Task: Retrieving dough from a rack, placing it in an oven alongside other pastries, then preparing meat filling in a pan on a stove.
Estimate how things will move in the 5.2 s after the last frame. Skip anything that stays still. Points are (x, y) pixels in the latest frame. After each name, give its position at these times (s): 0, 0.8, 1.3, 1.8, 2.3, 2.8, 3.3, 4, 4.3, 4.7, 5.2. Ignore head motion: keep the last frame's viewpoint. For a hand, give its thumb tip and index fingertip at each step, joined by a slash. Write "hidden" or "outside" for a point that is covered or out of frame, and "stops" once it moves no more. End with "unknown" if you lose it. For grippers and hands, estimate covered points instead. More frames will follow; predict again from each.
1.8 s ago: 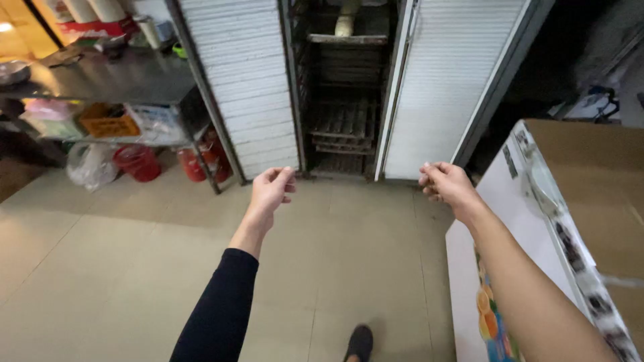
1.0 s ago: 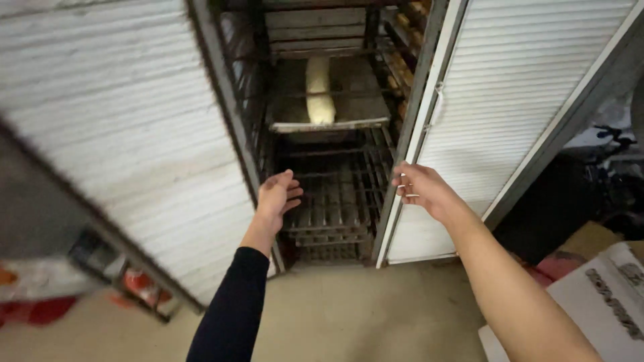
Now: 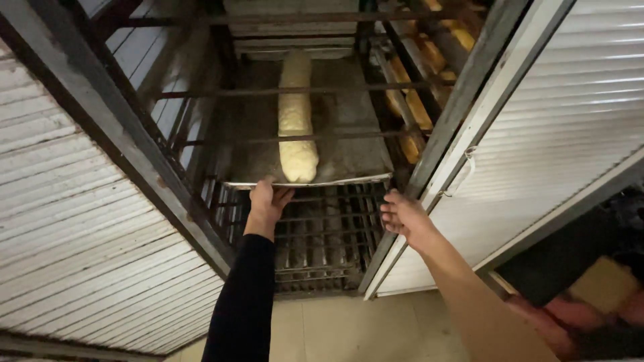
metal tray with long dough loaf: (306, 121) (217, 67) (197, 107) (92, 171) (21, 197) outside outside hidden hidden hidden hidden
left hand: (271, 175)/(274, 174) (257, 186)/(255, 190) (256, 196)/(256, 190) (241, 203)/(240, 192) (172, 199)/(190, 187) (98, 328)/(117, 331) outside unknown
right hand: (391, 194)/(386, 198) (368, 161)/(370, 171) (381, 172)/(377, 190) (382, 216)/(379, 232) (298, 313)/(301, 316) outside unknown

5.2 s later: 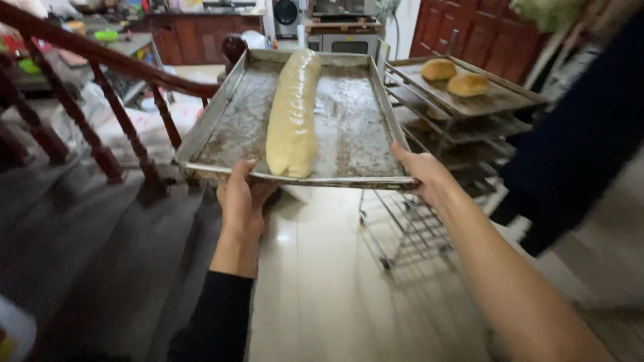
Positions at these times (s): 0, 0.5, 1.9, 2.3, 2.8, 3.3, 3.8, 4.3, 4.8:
metal tray with long dough loaf: (304, 115) (296, 43) (283, 21) (268, 16) (252, 6) outside outside outside outside
left hand: (250, 163)/(246, 155) (260, 69)/(263, 74) (271, 41)/(268, 40) (260, 33)/(259, 35) (248, 22)/(245, 23) (235, 14)/(233, 16) (227, 5)/(225, 6) (224, 4)/(223, 5) (225, 12)/(224, 13)
right hand: (393, 142)/(390, 162) (357, 61)/(358, 75) (312, 37)/(314, 49) (294, 30)/(296, 40) (277, 19)/(280, 29) (262, 11)/(264, 20) (255, 5)/(258, 12) (250, 3)/(254, 10) (252, 10)/(254, 16)

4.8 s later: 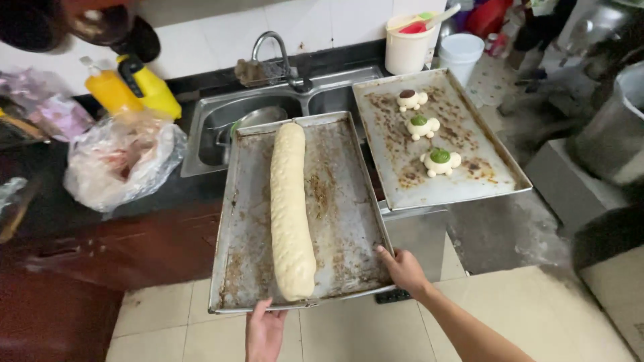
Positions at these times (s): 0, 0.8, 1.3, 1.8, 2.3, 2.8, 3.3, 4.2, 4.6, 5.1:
metal tray with long dough loaf: (299, 209) (297, 184) (296, 180) (254, 206) hidden hidden hidden hidden hidden hidden
left hand: (269, 300)/(262, 283) (275, 273)/(274, 259) (267, 253)/(280, 251) (323, 286)/(329, 290) outside unknown
right hand: (378, 248)/(384, 261) (379, 241)/(384, 251) (387, 241)/(393, 248) (425, 238)/(424, 235) outside unknown

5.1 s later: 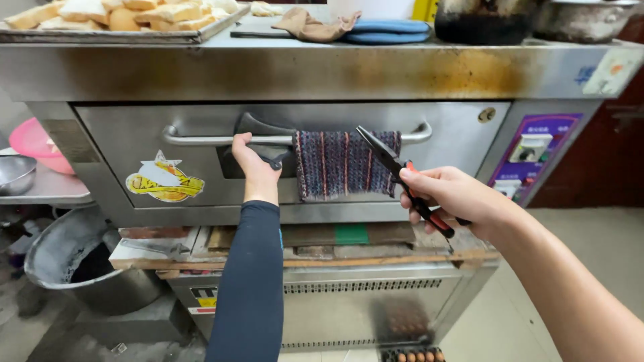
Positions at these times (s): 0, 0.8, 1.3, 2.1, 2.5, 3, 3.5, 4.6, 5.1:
gray pot holder: (266, 139) (279, 253) (261, 288) (221, 208) (236, 222) (241, 301) (266, 315) (158, 345) (187, 327)
black and red pliers: (404, 175) (359, 189) (357, 180) (362, 167) (361, 181) (369, 254) (360, 355) (410, 231) (451, 253)
steel oven door with window: (292, 156) (305, 199) (334, 219) stops
metal tray of sesame buns: hidden (317, 123) (317, 123) (317, 123) (324, 140) hidden outside outside outside
left hand: (248, 133)/(257, 129) (268, 238)/(276, 230) (243, 273)/(254, 267) (196, 201)/(214, 190) (212, 212)/(234, 203) (221, 291)/(214, 282) (239, 325)/(242, 302) (161, 345)/(164, 337) (188, 326)/(189, 313)
right hand: (403, 171)/(408, 201) (360, 185)/(369, 214) (352, 168)/(361, 183) (354, 159)/(365, 167) (356, 178)/(369, 184) (357, 242)/(380, 256) (337, 329)/outside (396, 223)/(418, 234) (441, 250)/(465, 263)

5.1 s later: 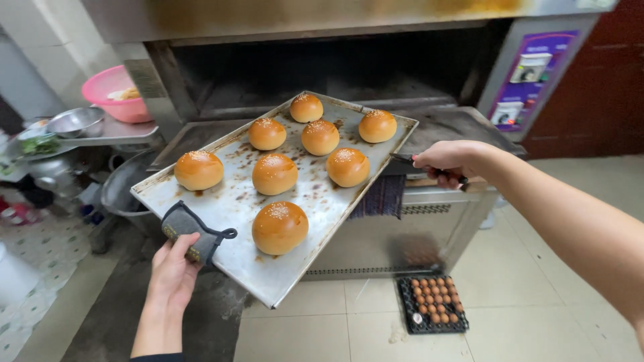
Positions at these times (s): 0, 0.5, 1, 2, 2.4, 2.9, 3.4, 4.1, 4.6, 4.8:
gray pot holder: (193, 232) (327, 212) (643, 226) outside outside outside outside outside outside outside
black and red pliers: (421, 164) outside outside outside outside outside outside outside outside outside
metal tray of sesame buns: (282, 179) outside outside outside outside outside outside outside outside outside
left hand: (194, 235)/(194, 227) (329, 215)/(328, 204) outside/(641, 221) outside outside outside outside outside outside outside
right hand: (413, 163)/(432, 171) outside outside outside outside outside outside outside outside outside

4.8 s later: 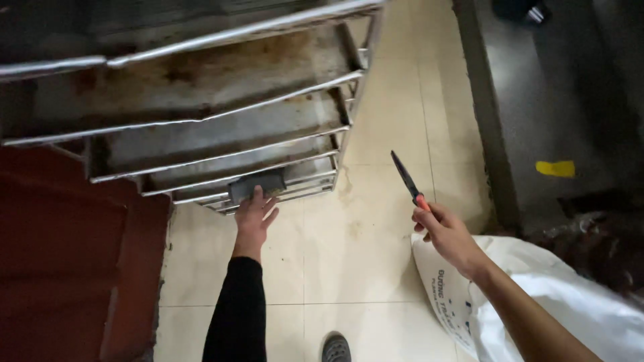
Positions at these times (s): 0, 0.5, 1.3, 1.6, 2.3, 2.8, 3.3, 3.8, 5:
gray pot holder: (257, 186) (347, 179) outside hidden hidden hidden hidden hidden hidden
black and red pliers: (418, 197) (443, 226) hidden hidden hidden hidden hidden hidden hidden
left hand: (259, 194)/(263, 197) (344, 184)/(352, 176) outside unknown
right hand: (418, 210)/(412, 219) (434, 235)/(417, 248) unknown

